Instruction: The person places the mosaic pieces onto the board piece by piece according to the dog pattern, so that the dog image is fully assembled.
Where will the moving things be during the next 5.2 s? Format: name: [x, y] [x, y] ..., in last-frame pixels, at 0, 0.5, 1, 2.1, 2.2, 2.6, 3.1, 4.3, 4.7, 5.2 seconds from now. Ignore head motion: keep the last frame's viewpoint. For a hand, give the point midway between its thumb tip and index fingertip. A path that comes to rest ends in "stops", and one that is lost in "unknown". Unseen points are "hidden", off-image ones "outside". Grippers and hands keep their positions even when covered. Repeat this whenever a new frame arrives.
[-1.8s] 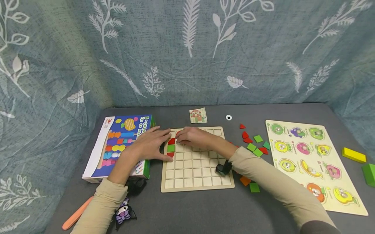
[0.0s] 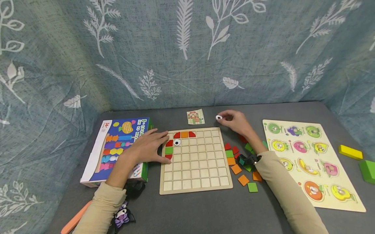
white eye tile: [219, 117] [199, 136] [191, 142] stops
red triangle tile: [239, 127] [239, 127] [239, 127] hidden hidden [240, 126] [234, 123] [184, 144] stops
right hand: [210, 119] [192, 138] [183, 144] [226, 121] [228, 123] [229, 126] [223, 123] [176, 145] [177, 147] [228, 139]

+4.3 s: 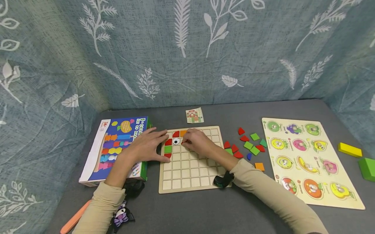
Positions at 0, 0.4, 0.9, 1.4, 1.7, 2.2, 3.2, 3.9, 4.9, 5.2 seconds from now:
red quarter-circle tile: [244, 138] [244, 138] [244, 139] [243, 139] [243, 137] [241, 136] [192, 146] stops
right hand: [175, 144] [176, 146] [227, 138] [234, 141] [233, 141] [229, 138] [183, 146] [183, 147] [226, 131] [228, 132]

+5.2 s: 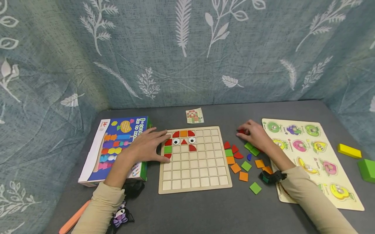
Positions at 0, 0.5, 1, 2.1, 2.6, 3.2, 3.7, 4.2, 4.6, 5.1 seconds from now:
red quarter-circle tile: [241, 131] [241, 132] [230, 132] [193, 155] stops
right hand: [228, 133] [229, 132] [219, 134] [185, 157] [184, 158] [227, 147] stops

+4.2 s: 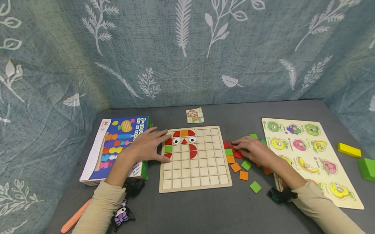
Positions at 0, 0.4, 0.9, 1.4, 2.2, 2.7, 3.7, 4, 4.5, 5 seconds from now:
red quarter-circle tile: [234, 148] [235, 149] [235, 148] [200, 148] [176, 149] stops
right hand: [227, 149] [227, 149] [228, 148] [195, 149] [171, 151] [182, 151] [229, 154] [229, 155] [230, 156] [224, 158]

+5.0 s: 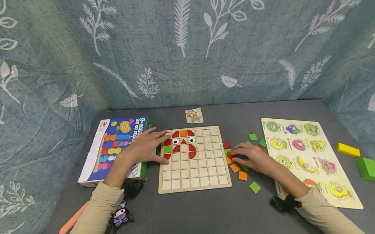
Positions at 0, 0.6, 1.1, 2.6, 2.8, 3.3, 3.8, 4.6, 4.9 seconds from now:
red quarter-circle tile: [231, 155] [186, 158] [175, 156] stops
orange square tile: [267, 169] [267, 169] [267, 169] [267, 169] [267, 170] [266, 169] [266, 169] [247, 161] [230, 160]
right hand: [223, 158] [180, 161] [169, 159] [254, 168] [256, 170] [256, 172] [257, 171] [237, 164] [222, 163]

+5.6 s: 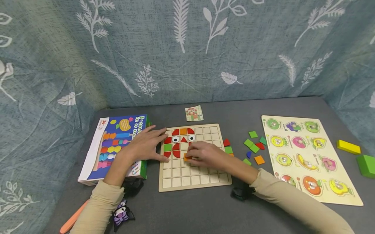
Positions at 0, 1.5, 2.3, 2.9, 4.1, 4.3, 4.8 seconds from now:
light green square tile: [253, 134] [253, 134] [253, 134] [253, 134] [213, 156] [197, 162] [184, 163]
right hand: [180, 159] [192, 152] [248, 139] [245, 136] [208, 158] [191, 164] [178, 165]

